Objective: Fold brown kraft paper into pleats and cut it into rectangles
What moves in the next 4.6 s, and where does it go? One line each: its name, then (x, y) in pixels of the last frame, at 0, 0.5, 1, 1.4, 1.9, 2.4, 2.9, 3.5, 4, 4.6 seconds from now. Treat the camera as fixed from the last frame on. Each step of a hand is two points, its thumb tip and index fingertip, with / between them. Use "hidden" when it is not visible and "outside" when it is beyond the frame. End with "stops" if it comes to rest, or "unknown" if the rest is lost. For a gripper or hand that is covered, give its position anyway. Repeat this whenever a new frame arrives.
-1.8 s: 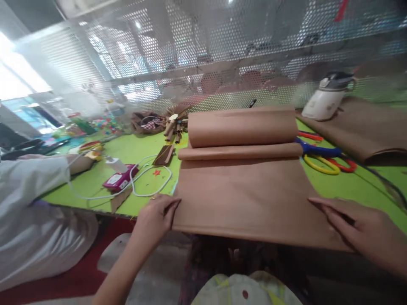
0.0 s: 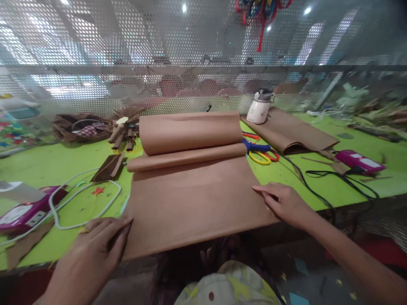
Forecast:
brown kraft paper roll with unrolled sheet: (193, 180) (199, 180) (202, 181) (199, 180) (201, 181) (196, 174) (195, 169) (196, 169) (196, 169) (197, 173)
left hand: (129, 228)/(132, 223) (125, 235)/(138, 229) (173, 240)/(165, 218) (189, 239)/(194, 218) (205, 251)/(197, 215) (185, 224)/(190, 207) (202, 233)/(199, 213) (212, 254)/(200, 214) (214, 266)/(211, 221) (217, 274)/(210, 222)

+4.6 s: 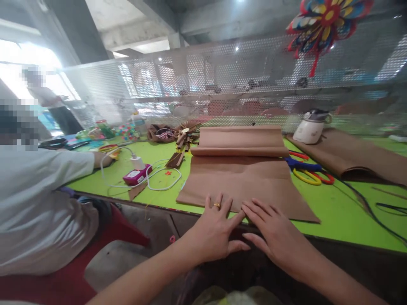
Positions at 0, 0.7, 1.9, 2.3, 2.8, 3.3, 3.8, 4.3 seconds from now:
brown kraft paper roll with unrolled sheet: (240, 168) (242, 168) (234, 160) (229, 160) (231, 161) stops
orange and black utility knife: (298, 155) (298, 155) (298, 155) (298, 155) (288, 145) (300, 161) (319, 185) (341, 208)
left hand: (250, 248)/(247, 209) (210, 242)/(205, 206) (253, 188)/(248, 188) (250, 187)/(253, 182) (249, 188)/(254, 181) (251, 187)/(253, 178) (252, 185)/(254, 178) (254, 187)/(256, 181)
right hand: (247, 233)/(241, 209) (260, 236)/(256, 210) (314, 222)/(307, 211) (305, 152)/(305, 157) (284, 147)/(286, 143) unknown

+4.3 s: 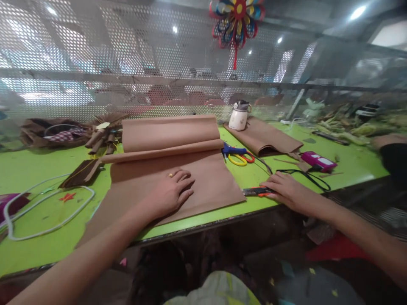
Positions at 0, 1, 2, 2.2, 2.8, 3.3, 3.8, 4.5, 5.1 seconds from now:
orange and black utility knife: (259, 191) (271, 200) (267, 202) (267, 207) (254, 211) (237, 216) (238, 218) (226, 221) (209, 227)
left hand: (193, 191)/(196, 182) (211, 198)/(210, 188) (211, 198)/(211, 188) (211, 198)/(211, 188) (211, 198)/(210, 190) (212, 199)/(210, 191) (188, 191)/(193, 186) (181, 195)/(187, 194) (182, 195)/(187, 194)
right hand: (267, 195)/(259, 189) (282, 204)/(270, 199) (273, 205)/(263, 200) (277, 209)/(268, 205) (265, 213)/(256, 209) (249, 216)/(242, 212) (251, 219)/(241, 209) (238, 220)/(228, 213) (226, 224)/(217, 218)

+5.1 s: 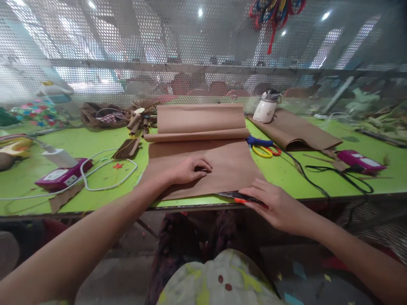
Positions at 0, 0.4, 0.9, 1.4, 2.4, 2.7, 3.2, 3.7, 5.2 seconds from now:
brown kraft paper roll with unrolled sheet: (200, 149) (195, 150) (190, 153) (190, 155) (187, 155) (191, 157) (192, 156) (194, 157) (152, 116)
orange and black utility knife: (239, 197) (228, 200) (207, 205) (190, 207) (186, 208) (181, 209) (165, 212) (153, 214) (265, 159)
left hand: (207, 174)/(211, 174) (207, 176)/(212, 175) (207, 176)/(212, 176) (206, 176)/(212, 176) (176, 189)/(186, 177) (177, 189)/(186, 177) (176, 190)/(185, 179) (175, 189)/(185, 178) (188, 186)/(188, 172)
right hand: (249, 202)/(240, 196) (240, 205)/(231, 199) (218, 207)/(212, 203) (203, 209)/(198, 206) (206, 213)/(195, 205) (198, 212)/(191, 207) (186, 214)/(178, 213) (171, 216)/(166, 214) (270, 165)/(269, 159)

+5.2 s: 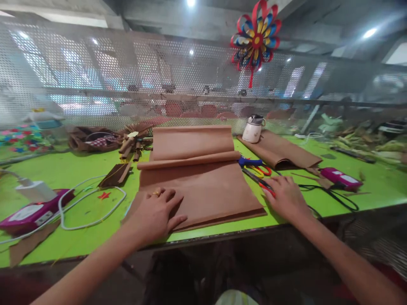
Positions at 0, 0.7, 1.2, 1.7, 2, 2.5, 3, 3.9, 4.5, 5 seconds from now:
orange and black utility knife: (259, 181) hidden hidden (273, 193) stops
brown kraft paper strip: (200, 199) (198, 203) (210, 204) (203, 199) (201, 196) (207, 163) (207, 166) (200, 174) (202, 173) (209, 183)
left hand: (184, 215)/(184, 198) (190, 224)/(190, 206) (168, 202)/(162, 191) unknown
right hand: (264, 187)/(263, 180) (205, 192)/(209, 189) unknown

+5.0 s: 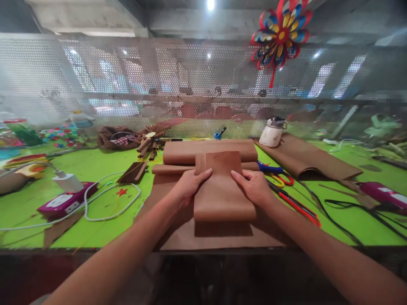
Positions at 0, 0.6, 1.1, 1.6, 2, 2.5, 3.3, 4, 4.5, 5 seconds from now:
orange and black utility knife: (296, 204) (296, 204) (296, 204) (296, 204) (296, 204) (296, 204) (296, 204) (296, 204) (296, 204) (296, 193)
brown kraft paper strip: (223, 188) (226, 211) (229, 212) (231, 211) (231, 212) (234, 211) (224, 209) (229, 211) (228, 207) (224, 214)
left hand: (216, 171)/(216, 173) (217, 196)/(218, 196) (223, 220)/(227, 213) (224, 220)/(224, 214) (227, 227)/(222, 222) unknown
right hand: (233, 173)/(230, 181) (229, 193)/(230, 203) (235, 194)/(235, 190) (223, 276)/(219, 228) (220, 292)/(218, 235) (215, 273)/(217, 231) (222, 266)/(218, 229) (263, 268)/(257, 230) (270, 233)/(263, 218) (303, 198)/(295, 193)

